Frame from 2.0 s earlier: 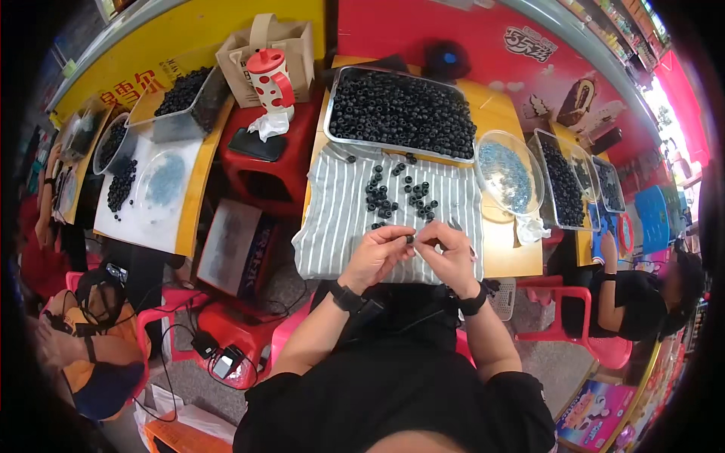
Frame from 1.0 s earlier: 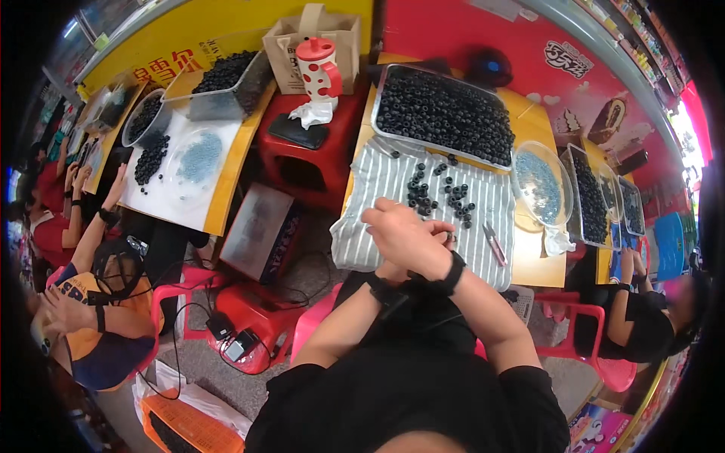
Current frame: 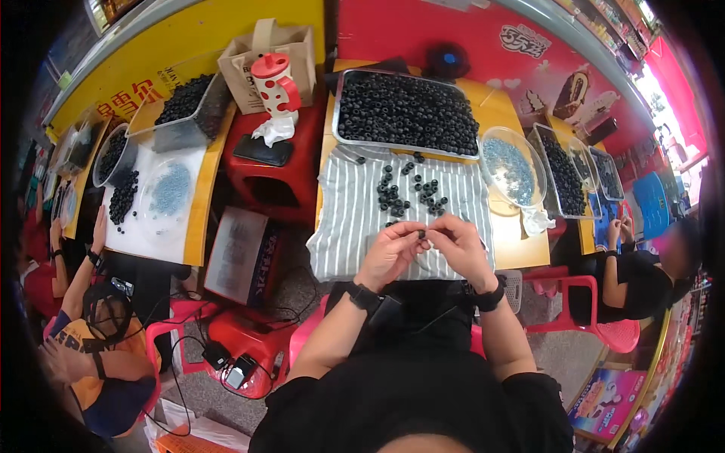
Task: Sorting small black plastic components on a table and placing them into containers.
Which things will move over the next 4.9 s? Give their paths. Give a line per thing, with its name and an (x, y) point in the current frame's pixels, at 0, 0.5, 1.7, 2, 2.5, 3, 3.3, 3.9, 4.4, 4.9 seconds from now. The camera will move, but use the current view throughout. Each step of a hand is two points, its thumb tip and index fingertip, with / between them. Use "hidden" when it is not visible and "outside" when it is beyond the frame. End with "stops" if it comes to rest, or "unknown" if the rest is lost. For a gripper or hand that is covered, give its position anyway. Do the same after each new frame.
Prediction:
small black plastic ring: (421, 234) (415, 234) (416, 237) (418, 237) (421, 241) (422, 245) stops
right hand: (428, 235)/(427, 232) (426, 245)/(426, 242) (431, 239)/(435, 233) (432, 242)/(436, 239) (419, 251)/(429, 249) (419, 256)/(432, 251) (419, 253)/(426, 249) (425, 256)/(425, 241) (420, 255)/(417, 239) (419, 260)/(416, 241)

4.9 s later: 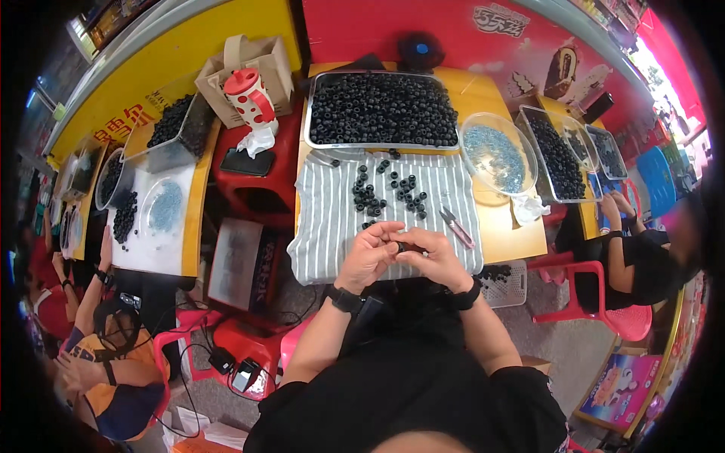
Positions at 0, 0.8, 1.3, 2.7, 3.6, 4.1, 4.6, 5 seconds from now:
left hand: (394, 245)/(402, 225) (397, 248)/(399, 233) (398, 244)/(401, 225) (419, 240)/(422, 223) (411, 231)/(415, 228) stops
right hand: (399, 258)/(395, 240) (408, 252)/(404, 238) (406, 239)/(406, 232) (399, 247)/(399, 241) (448, 173)/(446, 163) (404, 136)/(401, 123) (374, 142)/(379, 135) (366, 142)/(382, 140)

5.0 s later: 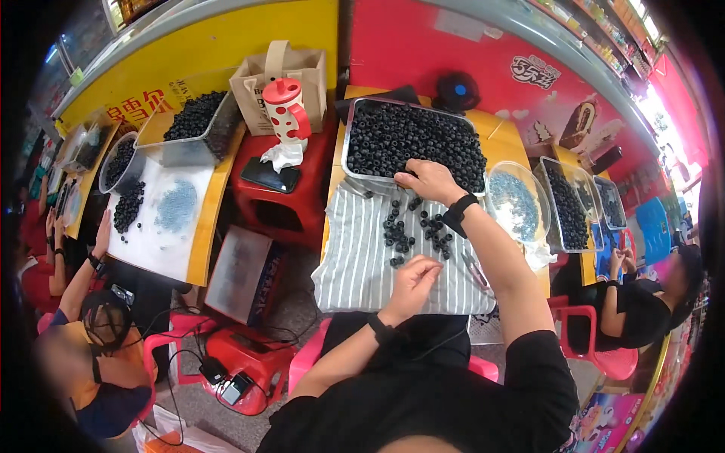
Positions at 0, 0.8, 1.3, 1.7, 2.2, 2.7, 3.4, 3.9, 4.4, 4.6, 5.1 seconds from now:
small black plastic ring: hidden hidden hidden hidden (443, 252) (443, 285) (418, 268) stops
handful of black plastic rings: (408, 173) (415, 198) (415, 236) stops
left hand: (434, 270)/(440, 269) (425, 262)/(431, 262) (420, 255)/(427, 254) (418, 258)/(422, 252) (417, 258)/(423, 255) (437, 284)/(439, 275) (413, 274)/(418, 261) stops
right hand: (398, 177)/(411, 176) (401, 196)/(419, 195) (423, 205)/(424, 209) (464, 257)/(462, 254) (444, 258)/(449, 253) (444, 290)/(443, 282) (456, 251)/(456, 250) (426, 274)/(423, 270) (448, 256)/(447, 251) (429, 272)/(429, 266) (433, 270)/(432, 265)

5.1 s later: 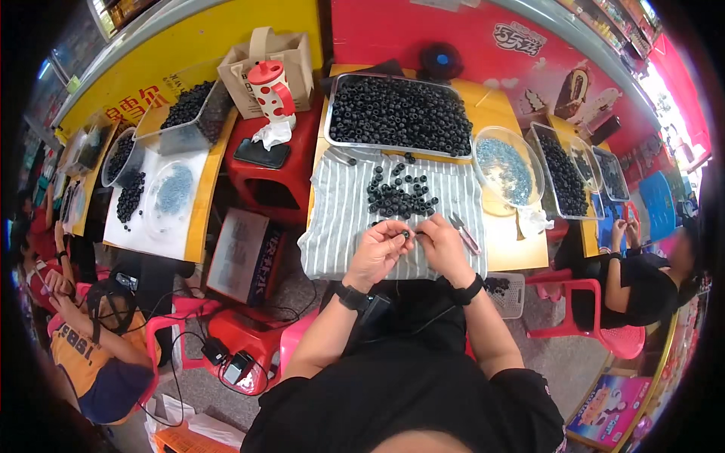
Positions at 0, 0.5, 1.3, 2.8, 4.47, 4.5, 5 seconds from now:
small black plastic ring: (407, 234) (410, 239) (410, 251) (408, 249) hidden hidden hidden
left hand: (401, 237)/(405, 228) (402, 241)/(407, 230) (404, 249)/(413, 227) (403, 247)/(413, 231) (439, 262)/(436, 236) (438, 261)/(435, 235) (420, 239)/(417, 218)
right hand: (422, 236)/(421, 231) (414, 246)/(417, 242) (409, 262)/(405, 243) (406, 258)/(404, 248) (404, 261)/(402, 253) (404, 260)/(403, 252) (422, 228)/(420, 228)

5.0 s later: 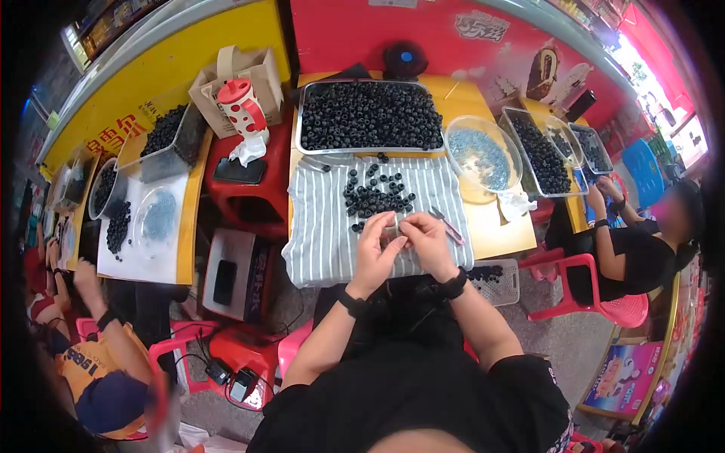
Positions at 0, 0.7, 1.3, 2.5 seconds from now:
small black plastic ring: hidden hidden (369, 233) (391, 236)
left hand: (401, 237)/(395, 216) (390, 228)/(394, 218) (359, 227)/(370, 227) (383, 231)/(392, 227)
right hand: (403, 225)/(401, 226) (407, 221)/(405, 223) (389, 245)/(392, 242) (398, 236)/(396, 232)

